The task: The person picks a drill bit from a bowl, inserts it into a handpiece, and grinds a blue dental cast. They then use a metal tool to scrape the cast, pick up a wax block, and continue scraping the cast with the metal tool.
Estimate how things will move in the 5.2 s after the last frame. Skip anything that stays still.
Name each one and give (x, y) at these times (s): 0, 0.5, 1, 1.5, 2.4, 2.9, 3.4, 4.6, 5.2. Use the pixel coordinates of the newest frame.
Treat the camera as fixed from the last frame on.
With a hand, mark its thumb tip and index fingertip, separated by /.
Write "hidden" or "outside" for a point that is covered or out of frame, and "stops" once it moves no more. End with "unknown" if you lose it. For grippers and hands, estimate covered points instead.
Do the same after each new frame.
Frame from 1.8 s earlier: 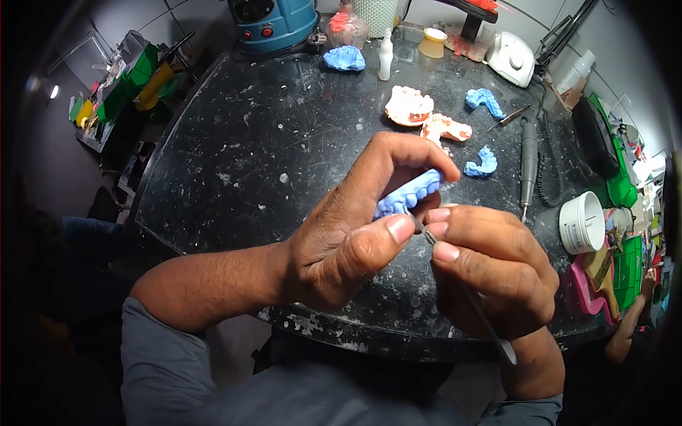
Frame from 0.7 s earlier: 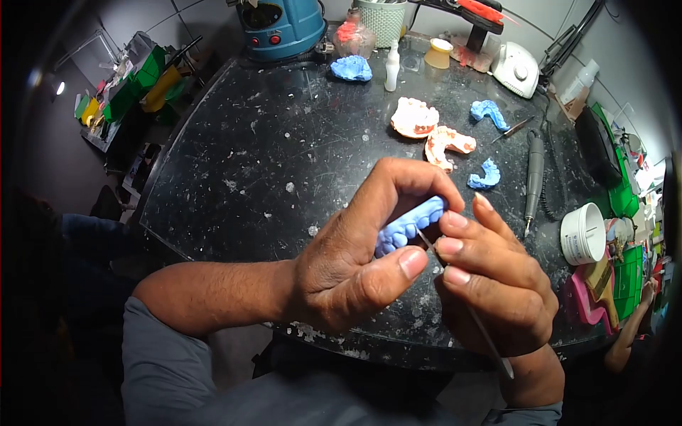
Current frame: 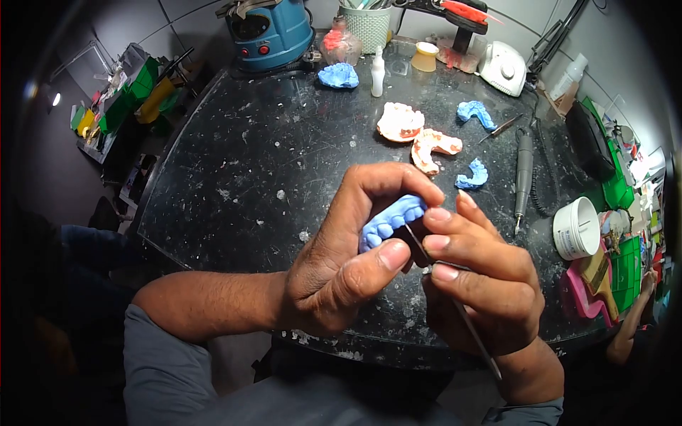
blue dental cast, narrow horseshoe arch: (391, 219) (390, 220) (387, 206) (379, 165) (385, 176) (390, 176) (390, 180) (370, 209) (370, 209)
blue dental cast, arch with angular ends: (475, 176) (475, 176) (475, 176) (475, 176) (475, 176) (475, 176) (475, 176) (442, 226) (441, 204)
metal scalpel-like scraping tool: (455, 299) (453, 302) (471, 278) (493, 247) (479, 255) (480, 265) (476, 275) (511, 228) (514, 215)
left hand: (402, 264)/(418, 184) (401, 250)/(419, 180) (370, 224)/(421, 167) (334, 123)/(427, 167) (330, 124)/(434, 181) (351, 137)/(433, 190) (361, 142)/(426, 195) (413, 222)/(430, 175) (417, 221)/(420, 182)
right hand: (420, 276)/(448, 271) (421, 269)/(450, 272) (434, 253)/(458, 242) (463, 217)/(478, 204) (454, 231)/(464, 217) (450, 242)/(469, 230) (443, 252)/(473, 243) (456, 208)/(448, 197) (473, 195)/(453, 178)

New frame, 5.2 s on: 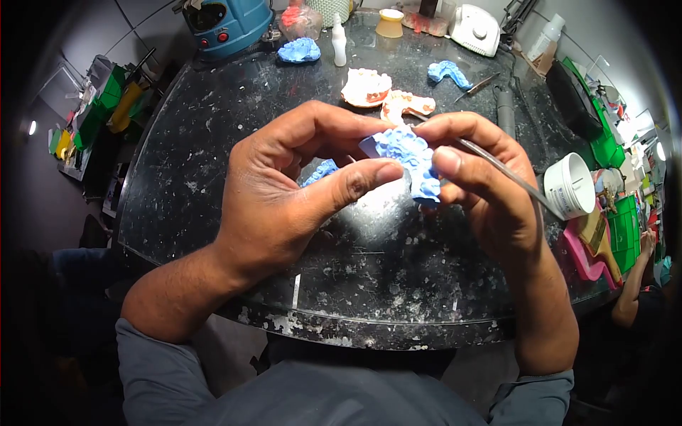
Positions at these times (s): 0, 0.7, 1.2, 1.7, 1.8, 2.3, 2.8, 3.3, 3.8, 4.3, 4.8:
blue dental cast, arch with angular ends: (408, 158) (393, 155) (375, 157) (338, 170) (343, 170) (365, 162) (355, 186) (356, 188) (357, 187) (356, 191) (355, 195)
metal scalpel-like scraping tool: (499, 165) (486, 192) (500, 174) (485, 226) (460, 238) (431, 251) (419, 261) (422, 262) (425, 258) (420, 268) (423, 267)
left hand: (384, 182)/(382, 137) (383, 184)/(390, 120) (358, 131)/(394, 123) (327, 129)/(384, 145) (335, 135)/(375, 138) (348, 132)/(383, 139) (351, 132)/(376, 163) (356, 136)/(374, 166) (359, 137)/(374, 169) (355, 137)/(374, 172) (353, 137)/(376, 168)
right hand: (446, 145)/(422, 131) (419, 200)/(426, 154) (500, 163)/(465, 84) (439, 198)/(449, 163) (420, 204)/(424, 178) (395, 218)/(414, 209) (385, 231)/(406, 226) (386, 228)/(404, 226) (387, 223)/(409, 225) (379, 246)/(405, 242) (383, 247)/(411, 237)

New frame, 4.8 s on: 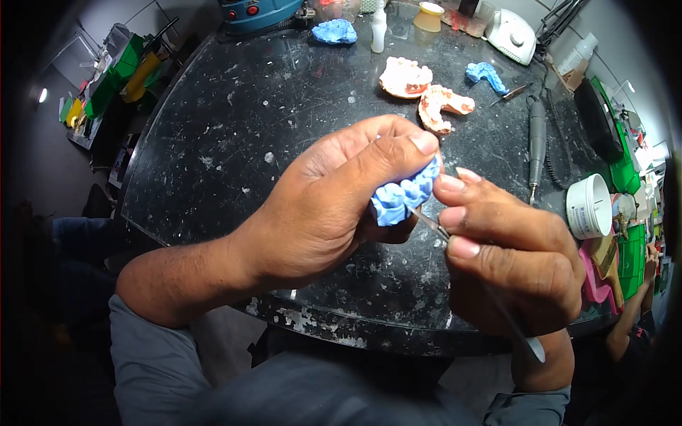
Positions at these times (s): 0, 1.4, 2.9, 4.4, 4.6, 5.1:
blue dental cast, arch with angular ends: (407, 192) (405, 197) (439, 156) (410, 139) (413, 136) (418, 161)
metal scalpel-like scraping tool: (480, 280) (484, 284) (522, 270) (514, 266) (513, 262) (491, 277)
left hand: (414, 127)/(429, 165) (412, 130)/(436, 175) (429, 198)/(421, 98) (422, 168)/(429, 102) (433, 162)/(439, 87) (407, 185)/(447, 123)
right hand: (438, 254)/(471, 247) (437, 256)/(473, 257) (480, 220)/(519, 220) (479, 252)/(514, 217) (481, 222)/(512, 209) (459, 230)/(487, 225)

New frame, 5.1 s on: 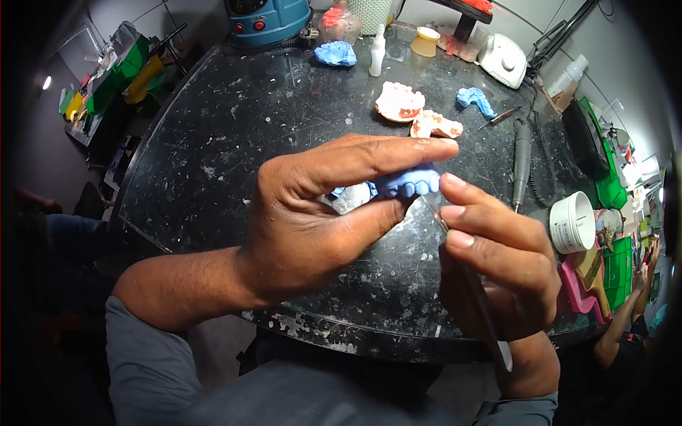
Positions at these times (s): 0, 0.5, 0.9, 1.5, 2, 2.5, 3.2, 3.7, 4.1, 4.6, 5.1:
blue dental cast, arch with angular ends: (409, 182) (408, 184) (403, 182) (401, 205) (401, 206) (424, 183) (433, 185) (460, 190) (371, 214) (376, 226) (380, 226)
metal scalpel-like scraping tool: (470, 279) (471, 277) (484, 276) (458, 294) (461, 296) (501, 264) (500, 268) (529, 247) (471, 303) (441, 310) (453, 302)
left hand: (398, 202)/(435, 150) (399, 208)/(435, 152) (390, 196)/(433, 166) (379, 203)/(409, 206) (385, 205)/(408, 207) (416, 184)/(431, 145) (426, 194)/(438, 134) (430, 267)/(440, 135) (348, 94)/(409, 206) (299, 198)/(393, 212) (353, 235)/(392, 218)
right hand: (442, 240)/(466, 235) (438, 236)/(456, 224) (450, 240)/(474, 234) (420, 259)/(451, 261) (421, 260)/(454, 264) (463, 247)/(498, 227) (469, 255)/(499, 234) (507, 231)/(525, 209) (429, 291)/(467, 276) (402, 277)/(434, 285) (411, 269)/(442, 280)

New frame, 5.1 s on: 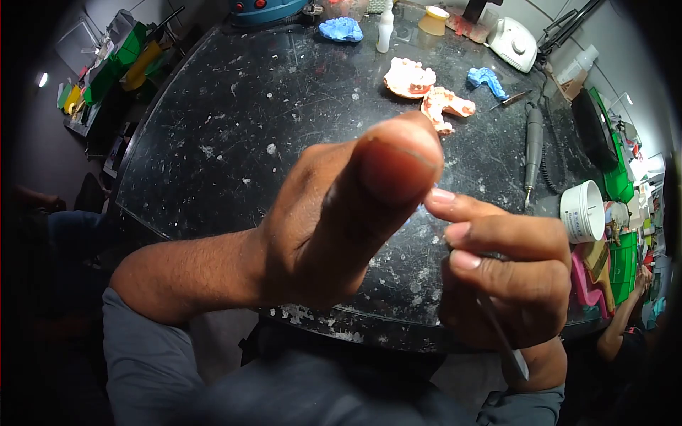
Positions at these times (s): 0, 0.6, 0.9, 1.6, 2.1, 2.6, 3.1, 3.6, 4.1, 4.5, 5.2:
blue dental cast, arch with angular ends: (402, 202) (406, 202) (409, 203) (389, 197) (377, 184) (380, 186) (377, 172) (384, 180) (375, 186) (374, 189) (380, 184)
metal scalpel-like scraping tool: (477, 292) (475, 289) (472, 294) (482, 286) (468, 291) (472, 288) (486, 263) (479, 261) (470, 280) (463, 285) (487, 274)
left hand: (410, 195)/(407, 197) (413, 163)/(409, 198) (389, 118)/(407, 195) (241, 70)/(411, 200) (206, 50)/(397, 217) (232, 69)/(391, 216) (354, 55)/(416, 183) (348, 59)/(412, 180) (308, 62)/(413, 182) (294, 57)/(416, 183) (386, 90)/(422, 200)
right hand: (430, 254)/(466, 266) (426, 254)/(461, 261) (432, 251)/(463, 257) (435, 248)/(475, 252) (427, 247)/(453, 251) (426, 283)/(449, 253) (453, 235)/(463, 221) (439, 239)/(455, 223) (435, 245)/(451, 239) (435, 254)/(450, 249) (441, 257)/(486, 233)

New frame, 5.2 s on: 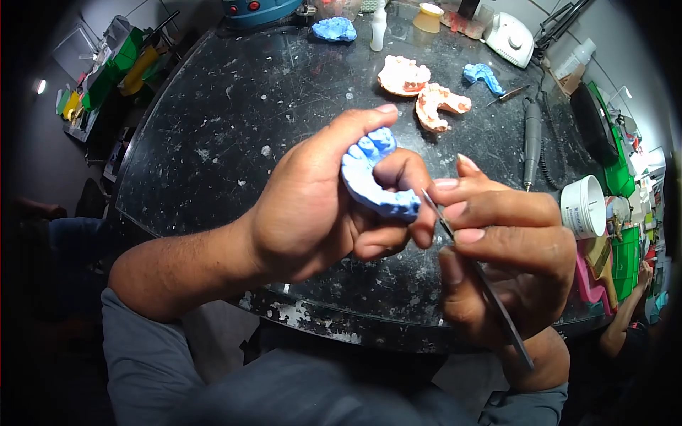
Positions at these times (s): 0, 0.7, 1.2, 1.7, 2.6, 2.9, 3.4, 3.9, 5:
blue dental cast, arch with angular ends: (370, 183) (405, 188) (440, 177) (454, 143) (484, 152) (479, 154) (476, 157) (473, 154) (484, 163)
metal scalpel-like scraping tool: (481, 275) (502, 254) (513, 242) (503, 219) (510, 255) (513, 258) (513, 266) (508, 274) (519, 269)
left hand: (374, 88)/(413, 199) (386, 93)/(426, 172) (425, 135)/(429, 138) (435, 143)/(433, 123) (436, 173)/(444, 115) (430, 169)/(445, 115) (426, 171)/(440, 127) (425, 174)/(437, 132) (424, 191)/(438, 127)
right hand: (433, 257)/(479, 231) (459, 240)/(501, 213) (473, 214)/(504, 194) (487, 193)/(492, 176) (469, 221)/(509, 214) (471, 220)/(500, 211) (473, 219)/(496, 217) (466, 219)/(493, 217) (463, 233)/(508, 228)

